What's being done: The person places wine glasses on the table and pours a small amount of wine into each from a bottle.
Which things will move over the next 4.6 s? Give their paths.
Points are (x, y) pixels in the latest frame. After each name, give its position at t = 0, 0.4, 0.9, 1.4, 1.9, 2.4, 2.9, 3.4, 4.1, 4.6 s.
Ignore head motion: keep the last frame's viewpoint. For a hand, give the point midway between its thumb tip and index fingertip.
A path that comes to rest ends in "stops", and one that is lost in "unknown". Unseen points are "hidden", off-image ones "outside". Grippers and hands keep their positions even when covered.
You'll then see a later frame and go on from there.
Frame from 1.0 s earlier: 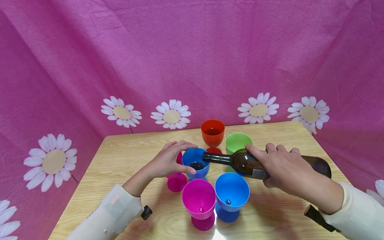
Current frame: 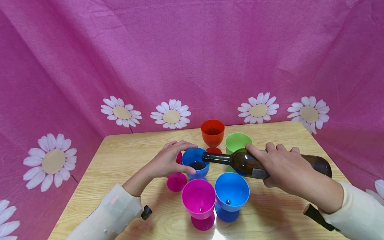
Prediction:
dark green glass wine bottle: (264, 164) (264, 164) (264, 164) (263, 167) (261, 169) (260, 169) (262, 167) (269, 163) (275, 161) (277, 160)
right hand: (253, 165) (253, 165) (253, 165) (253, 167) (252, 169) (252, 167) (254, 162) (263, 157) (271, 153) (272, 154)

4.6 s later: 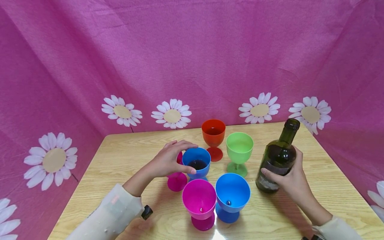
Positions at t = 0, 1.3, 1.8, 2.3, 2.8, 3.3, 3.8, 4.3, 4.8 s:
dark green glass wine bottle: (278, 161) (278, 161) (278, 161) (278, 160) (278, 161) (278, 161) (276, 161) (272, 164) (267, 166)
left hand: (199, 156) (198, 155) (198, 171) (204, 190) stops
right hand: (273, 155) (274, 155) (273, 156) (273, 156) (273, 156) (273, 156) (271, 156) (266, 160) (262, 163)

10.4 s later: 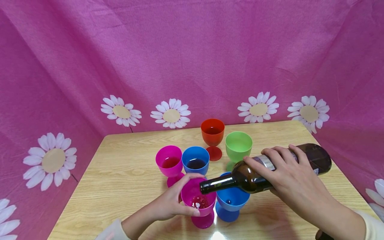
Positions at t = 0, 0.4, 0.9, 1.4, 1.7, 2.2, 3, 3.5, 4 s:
dark green glass wine bottle: (268, 170) (267, 171) (267, 171) (264, 174) (264, 174) (263, 170) (271, 165) (275, 167) (278, 168)
right hand: (257, 166) (257, 168) (256, 169) (255, 174) (256, 173) (257, 167) (266, 161) (271, 161) (273, 162)

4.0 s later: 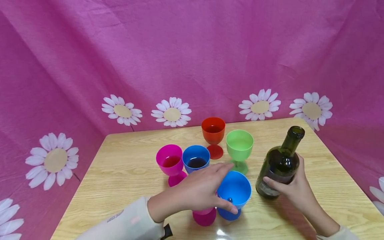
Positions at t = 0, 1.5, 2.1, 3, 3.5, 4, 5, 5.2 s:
dark green glass wine bottle: (280, 167) (279, 172) (282, 174) (286, 178) (292, 175) (297, 173) (303, 169) (303, 169)
right hand: (274, 161) (274, 167) (276, 170) (279, 176) (282, 173) (284, 172) (287, 166) (286, 165)

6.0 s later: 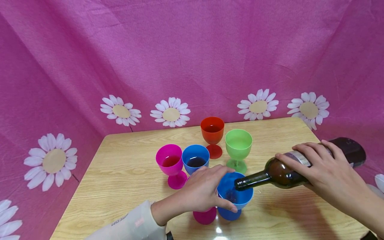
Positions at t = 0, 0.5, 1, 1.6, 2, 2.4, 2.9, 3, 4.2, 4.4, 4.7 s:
dark green glass wine bottle: (301, 166) (301, 166) (300, 166) (300, 166) (300, 166) (300, 168) (296, 172) (295, 173) (280, 163) stops
right hand: (284, 162) (284, 162) (283, 161) (283, 162) (283, 162) (283, 164) (284, 174) (284, 175) (276, 157) stops

